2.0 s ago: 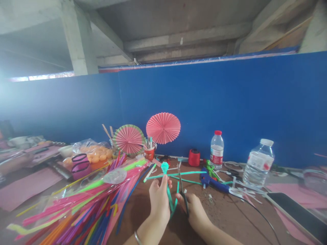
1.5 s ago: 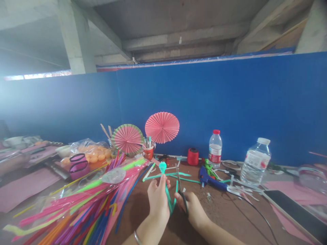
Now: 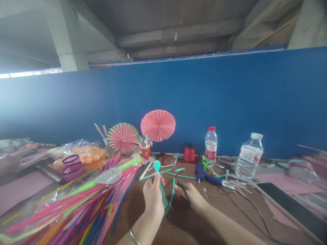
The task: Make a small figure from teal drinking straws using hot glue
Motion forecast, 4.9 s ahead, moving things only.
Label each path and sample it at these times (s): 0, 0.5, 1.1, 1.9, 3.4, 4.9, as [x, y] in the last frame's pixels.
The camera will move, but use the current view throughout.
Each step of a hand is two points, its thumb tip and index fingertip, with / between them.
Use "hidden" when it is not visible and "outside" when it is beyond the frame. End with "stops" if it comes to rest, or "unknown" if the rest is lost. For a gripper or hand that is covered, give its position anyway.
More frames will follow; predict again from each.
teal stick figure with round head: [158, 175] [151, 174] [154, 174] [155, 174] [157, 175] [164, 175]
black-handled scissors: [179, 183] [184, 179] [200, 188] stops
blue hot glue gun: [205, 176] [205, 176] [201, 171] [211, 161] [212, 164] [216, 168]
bright green cord bundle: [205, 165] [205, 165] [205, 165] [190, 158] [192, 165] [192, 165]
left hand: [158, 173]/[160, 179] [152, 173]/[153, 176] [155, 173]/[156, 176] [156, 173]/[157, 177] [159, 173]/[159, 178] [165, 173]/[165, 179]
right hand: [173, 186]/[178, 198] [186, 192]/[188, 189] [214, 181]/[205, 172] [209, 167]/[209, 167] [209, 167]/[208, 169] [184, 181]/[179, 174]

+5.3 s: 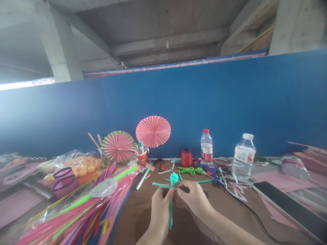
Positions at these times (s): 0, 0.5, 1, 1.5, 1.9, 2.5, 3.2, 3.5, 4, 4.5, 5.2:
teal stick figure with round head: [173, 187] [171, 188] [147, 175] [159, 165] [170, 159] [170, 162] [174, 162] [173, 160] [180, 164] [183, 167] [185, 169]
long teal straw with bent tip: [172, 216] [172, 216] [169, 206] hidden [203, 140] [197, 148] [189, 159] [193, 151] [199, 157] [194, 173] [181, 177]
left hand: [173, 188]/[174, 192] [172, 187]/[173, 192] [149, 173]/[149, 177] [160, 164]/[159, 169] [173, 157]/[173, 157] [172, 160]/[172, 164] [174, 162]/[175, 160] [173, 158]/[173, 163] [183, 165]/[183, 166] [185, 168]/[186, 169] [186, 168]/[187, 172]
right hand: [178, 189]/[176, 194] [179, 189]/[177, 194] [172, 206]/[170, 209] [192, 158]/[191, 160] [202, 148]/[204, 148] unknown

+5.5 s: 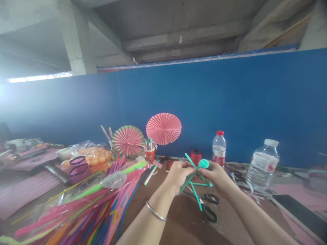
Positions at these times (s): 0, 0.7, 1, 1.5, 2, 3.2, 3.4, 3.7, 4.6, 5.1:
teal stick figure with round head: [197, 170] [197, 170] [197, 169] [196, 169] [200, 164] [198, 167] [197, 166] [196, 165] [197, 160] [197, 159]
left hand: [198, 169]/[199, 170] [198, 168]/[198, 168] [199, 168]/[199, 168] [197, 169]/[195, 171] [197, 166]/[200, 165] [199, 168]/[199, 171] [198, 167]/[197, 170] [198, 167]/[197, 169] [199, 162]/[197, 164] [198, 162]/[195, 161]
right hand: [197, 169]/[198, 168] [198, 168]/[193, 168] [196, 168]/[193, 169] [197, 168]/[195, 170] [199, 162]/[195, 163] [199, 166]/[199, 170] [199, 166]/[199, 170] [199, 164]/[199, 166] [200, 163]/[197, 167] [200, 159]/[198, 165]

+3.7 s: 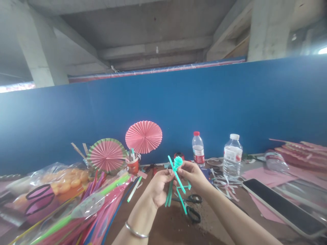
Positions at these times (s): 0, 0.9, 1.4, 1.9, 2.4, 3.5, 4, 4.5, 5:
teal stick figure with round head: [175, 171] [175, 166] [175, 165] [174, 165] [174, 165] [173, 165] [177, 167] [174, 167] [167, 164]
long teal straw with bent tip: [184, 182] [177, 187] [185, 183] [185, 185] [187, 188] [179, 184] [181, 184] [182, 185] [173, 191]
left hand: [177, 172]/[175, 175] [176, 168]/[175, 170] [175, 168]/[173, 167] [174, 168]/[175, 166] [173, 166]/[174, 165] [175, 168]/[175, 170] [177, 170]/[176, 171] [174, 168]/[173, 170] [168, 164]/[166, 166]

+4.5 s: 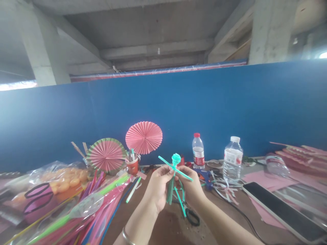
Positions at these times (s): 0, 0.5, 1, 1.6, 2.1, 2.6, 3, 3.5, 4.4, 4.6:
teal stick figure with round head: [174, 169] [167, 166] [168, 167] [171, 169] [175, 171] [177, 174] [183, 185] [179, 169] [170, 166] [171, 166]
long teal straw with bent tip: [182, 187] [173, 193] [175, 192] [181, 174] [182, 163] [185, 159] [185, 163] [186, 167] [188, 173] [187, 173]
left hand: [174, 169]/[173, 172] [168, 166]/[166, 167] [171, 167]/[171, 170] [172, 170]/[171, 172] [174, 178]/[175, 179] [175, 183]/[176, 185] [178, 188]/[178, 188] [175, 172]/[176, 174] [170, 168]/[167, 173] [171, 169]/[167, 173]
right hand: [174, 170]/[176, 175] [175, 173]/[172, 172] [179, 179]/[170, 178] [182, 175]/[176, 175] [182, 167]/[181, 172] [183, 164]/[184, 171] [182, 170]/[184, 172] [177, 171]/[178, 171] [175, 173]/[176, 175] [174, 173]/[175, 175]

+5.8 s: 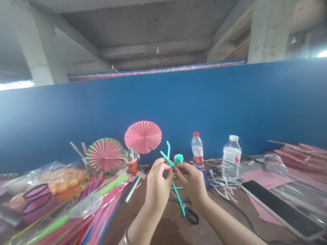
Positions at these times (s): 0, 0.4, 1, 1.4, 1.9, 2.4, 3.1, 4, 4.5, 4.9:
teal stick figure with round head: [173, 165] [172, 167] [172, 168] [172, 169] [172, 169] [164, 165] [173, 170] [169, 183] [164, 191] [161, 196]
long teal straw with bent tip: [169, 152] [174, 159] [174, 172] [174, 182] [175, 176] [178, 169] [187, 167] [176, 169] [168, 181] [170, 191]
left hand: [169, 170]/[172, 173] [170, 171]/[172, 176] [170, 172]/[170, 175] [170, 172]/[169, 173] [173, 172]/[172, 168] [166, 167]/[164, 167] [174, 172]/[174, 168] [166, 186]/[169, 184] [162, 198]/[166, 195] [162, 198]/[162, 203]
right hand: [176, 169]/[174, 170] [176, 170]/[174, 171] [177, 171]/[175, 175] [176, 172]/[174, 176] [177, 169]/[175, 172] [181, 166]/[176, 168] [176, 168]/[172, 170] [172, 185]/[168, 183] [168, 187]/[165, 190] [166, 193]/[161, 196]

